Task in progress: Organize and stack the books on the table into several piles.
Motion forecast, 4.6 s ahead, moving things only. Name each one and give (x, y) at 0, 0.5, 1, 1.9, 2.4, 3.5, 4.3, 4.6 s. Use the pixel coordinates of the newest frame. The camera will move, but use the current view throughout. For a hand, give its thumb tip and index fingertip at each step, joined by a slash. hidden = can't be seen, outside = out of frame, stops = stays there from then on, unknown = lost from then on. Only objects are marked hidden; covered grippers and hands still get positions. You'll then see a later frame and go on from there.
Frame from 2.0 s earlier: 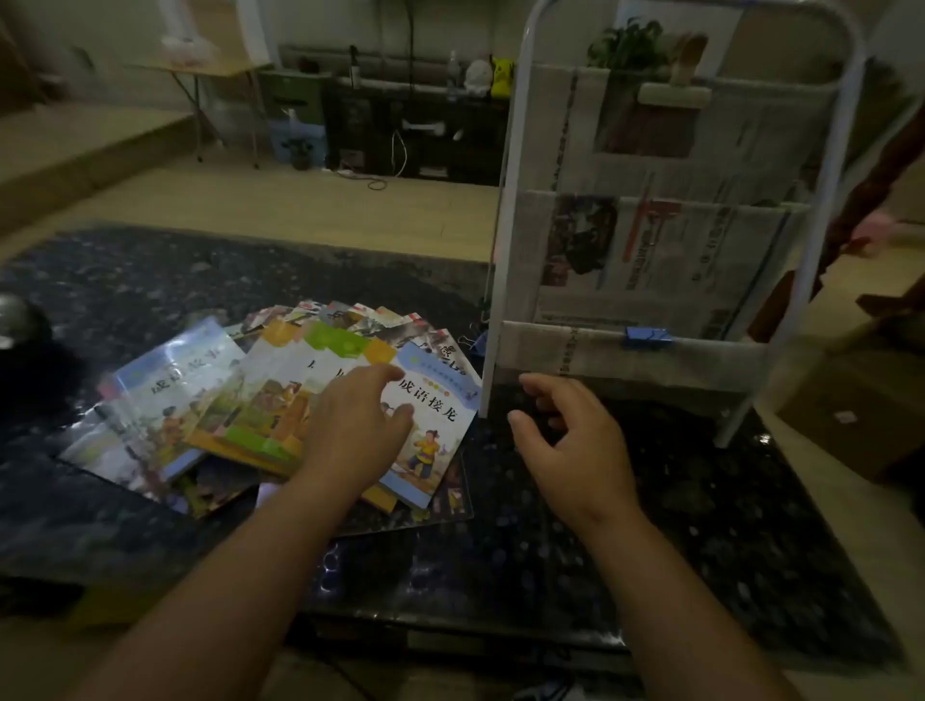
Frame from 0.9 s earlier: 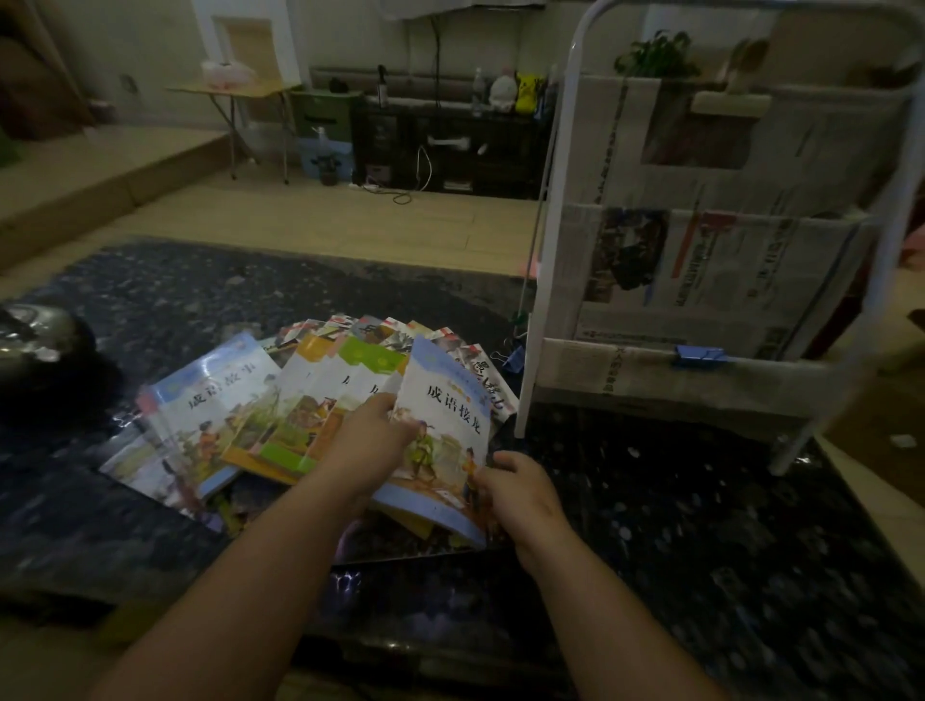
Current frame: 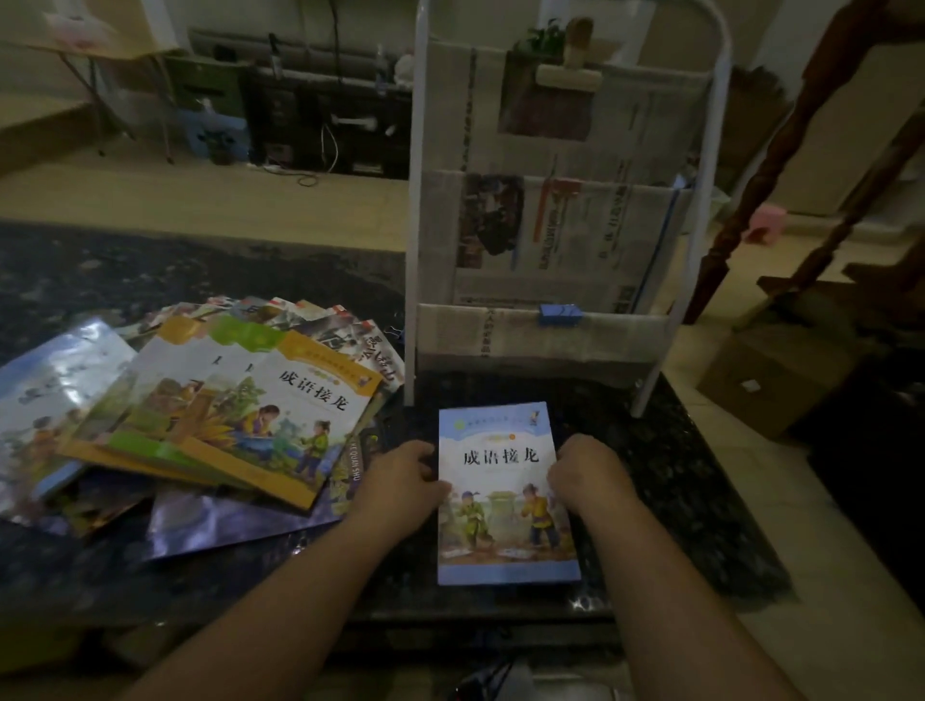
orange idiom chain book (成语接龙): (286, 416) (286, 416) (286, 416) (291, 428) (327, 424) (507, 489) stops
left hand: (448, 480)/(437, 447) (455, 515)/(471, 463) (405, 449)/(402, 411) (225, 407)/(234, 392) (279, 426)/(287, 402) (437, 482)/(451, 467) (447, 493)/(448, 454) (452, 484)/(453, 447)
right hand: (561, 467)/(559, 464) (535, 493)/(536, 460) (499, 461)/(496, 426) (329, 470)/(350, 437) (381, 422)/(397, 394) (546, 472)/(554, 452) (547, 474)/(546, 448) (535, 464)/(542, 436)

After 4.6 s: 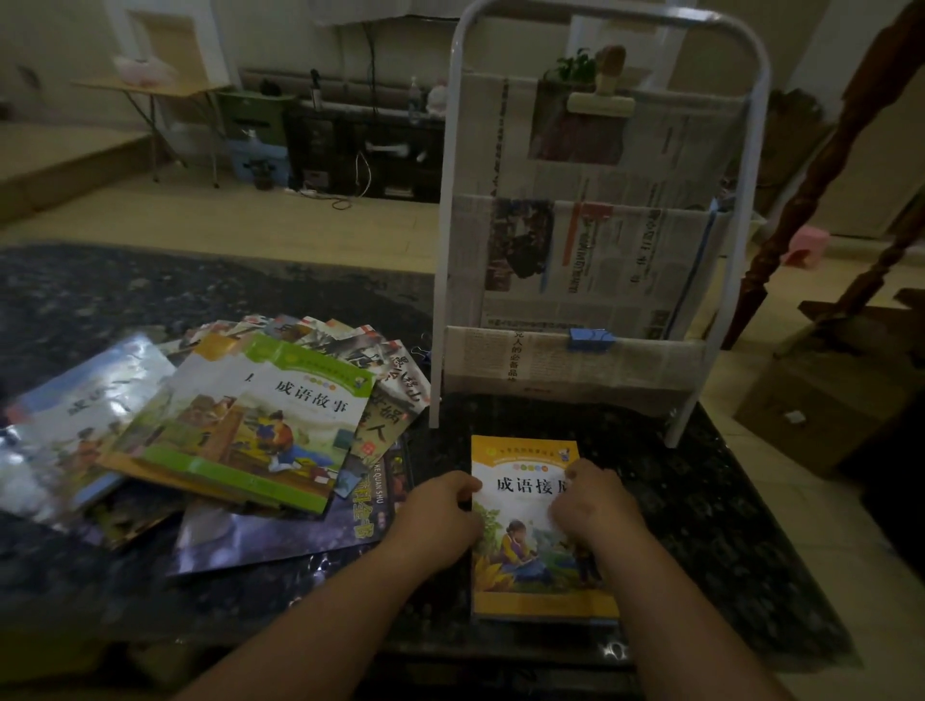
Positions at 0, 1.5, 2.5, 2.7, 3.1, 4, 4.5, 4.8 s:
orange idiom chain book (成语接龙): (535, 525) (554, 600) (554, 600) (554, 600) (554, 600) hidden hidden hidden
green idiom stories book (成语故事): (280, 423) (267, 427) (444, 481) (493, 503) (537, 518) stops
left hand: (476, 512)/(477, 473) (245, 426)/(237, 395) (380, 476)/(408, 462) (426, 502)/(450, 484) (473, 522)/(495, 503) (481, 534)/(496, 497) (491, 535)/(505, 504) (472, 513)/(472, 475)
right hand: (562, 494)/(570, 465) (337, 478)/(347, 462) (503, 476)/(504, 476) (552, 482)/(539, 483) (585, 489)/(582, 495) (581, 501)/(581, 489) (585, 498)/(581, 491) (570, 485)/(576, 465)

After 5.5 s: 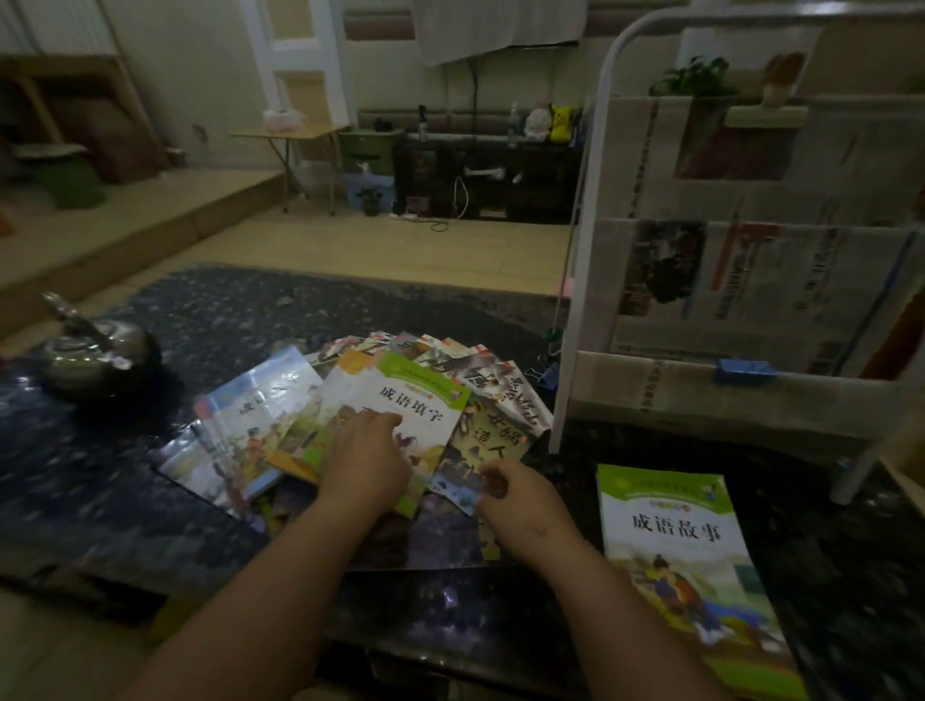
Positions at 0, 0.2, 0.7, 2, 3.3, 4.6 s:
green idiom crossword book (成语填字): (397, 428) (392, 432) (444, 457) (647, 549) (676, 569) (659, 565)
left hand: (394, 447)/(397, 413) (357, 442)/(356, 412) (380, 448)/(384, 441) (575, 526)/(597, 508) (608, 553)/(602, 513) (530, 503)/(532, 478)
right hand: (475, 498)/(476, 469) (436, 515)/(450, 498) (469, 508)/(464, 478) (726, 536)/(717, 550) (752, 555)/(746, 559) (649, 521)/(650, 485)

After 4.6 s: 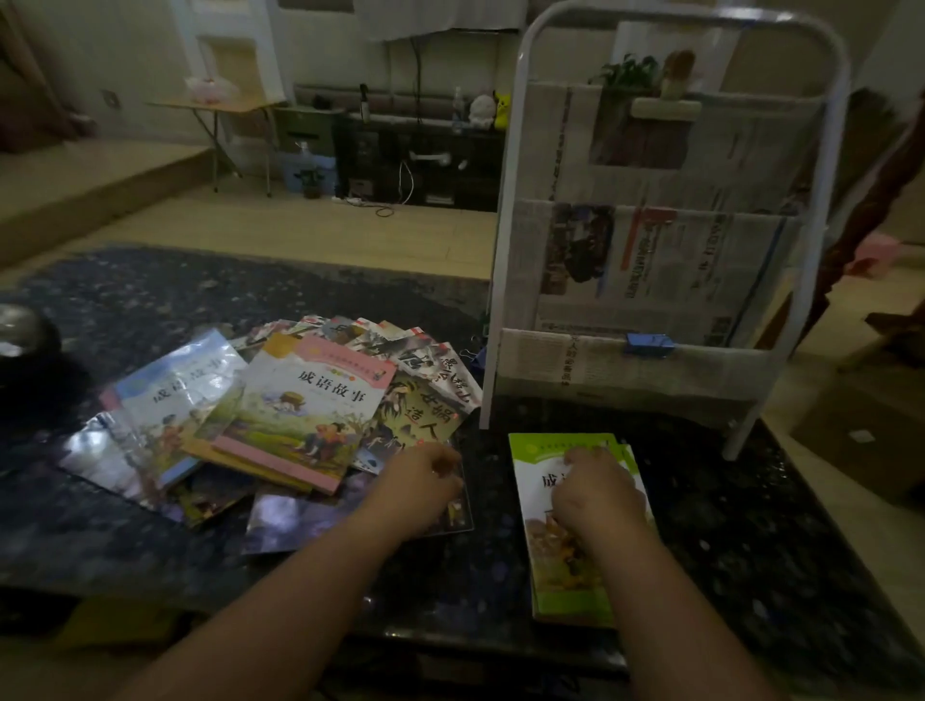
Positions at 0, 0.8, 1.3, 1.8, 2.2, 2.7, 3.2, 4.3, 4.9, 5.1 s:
pink idiom stories book (成语故事): (309, 409) (309, 409) (309, 409) (311, 405) (316, 411) (359, 437) (434, 452) (590, 518) stops
left hand: (457, 474)/(460, 451) (530, 523)/(530, 474) (468, 467)/(483, 435) (343, 435)/(354, 405) (285, 440)/(300, 411) (293, 450)/(319, 418) (368, 432)/(374, 417) (518, 519)/(524, 484) stops
right hand: (566, 484)/(570, 452) (604, 510)/(623, 501) (545, 457)/(552, 443) (417, 479)/(407, 461) (356, 501)/(365, 484) (367, 473)/(369, 455) (480, 481)/(478, 484) (642, 505)/(638, 503) (635, 517)/(643, 482) (627, 503)/(634, 472)

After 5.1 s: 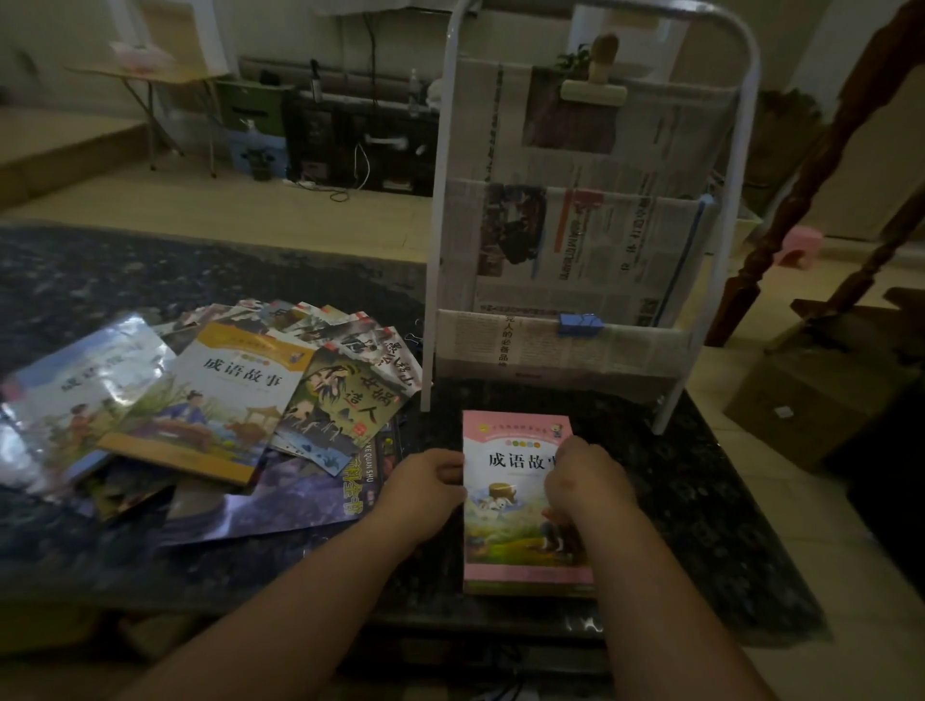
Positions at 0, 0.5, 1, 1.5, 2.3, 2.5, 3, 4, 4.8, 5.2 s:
orange idiom stories book (成语故事): (214, 400) (214, 400) (212, 391) (214, 399) (338, 452) (373, 462) (439, 466) (524, 487) (528, 490) (512, 488)
left hand: (458, 494)/(462, 460) (362, 442)/(374, 408) (243, 420)/(249, 382) (182, 426)/(169, 391) (276, 447)/(290, 420) (312, 453)/(321, 425) (369, 459)/(384, 424) (455, 489)/(460, 452) (459, 498)/(465, 457) (403, 445)/(406, 418)
right hand: (558, 477)/(566, 448) (459, 439)/(446, 416) (352, 448)/(343, 425) (272, 466)/(266, 456) (389, 462)/(385, 441) (436, 457)/(424, 441) (512, 451)/(491, 443) (577, 462)/(571, 468) (564, 471)/(565, 445) (500, 438)/(497, 420)

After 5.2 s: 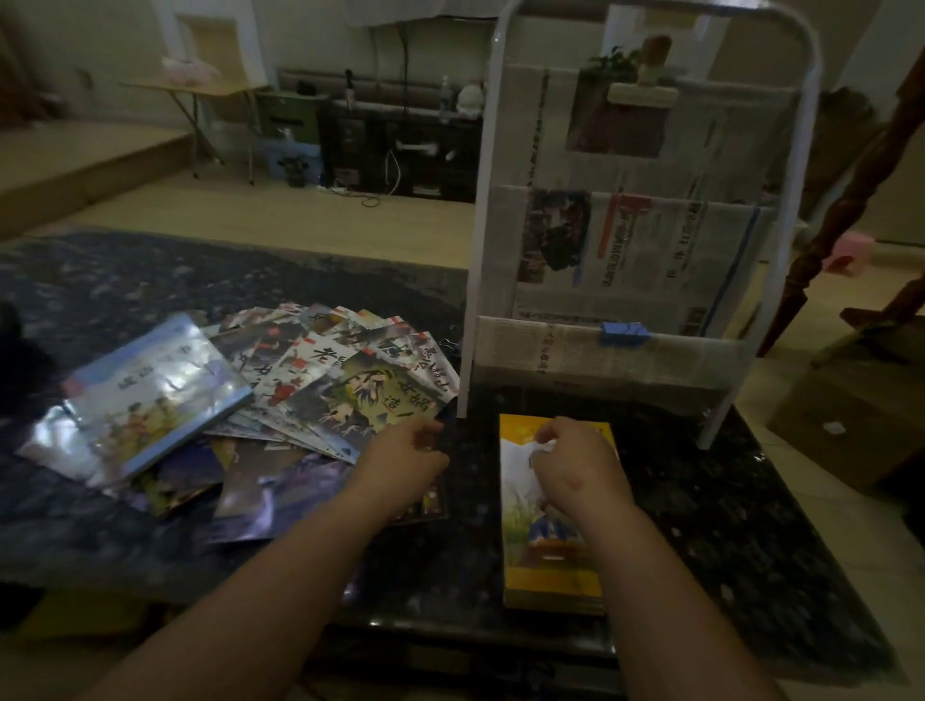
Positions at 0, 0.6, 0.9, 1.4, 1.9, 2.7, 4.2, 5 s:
blue idiom stories book (成语故事): (159, 393) (159, 393) (167, 386) (170, 389) (365, 394) (420, 433) (567, 500) (566, 500)
left hand: (442, 452)/(444, 425) (247, 417)/(247, 385) (225, 443)/(196, 391) (194, 409)/(207, 376) (309, 424)/(332, 399) (352, 416)/(357, 394) (501, 485)/(503, 466) (505, 520)/(514, 455)
right hand: (540, 448)/(536, 430) (379, 440)/(378, 419) (350, 447)/(350, 424) (359, 442)/(357, 419) (426, 372)/(408, 386) (470, 431)/(462, 399) (616, 480)/(618, 477) (600, 480)/(604, 457)

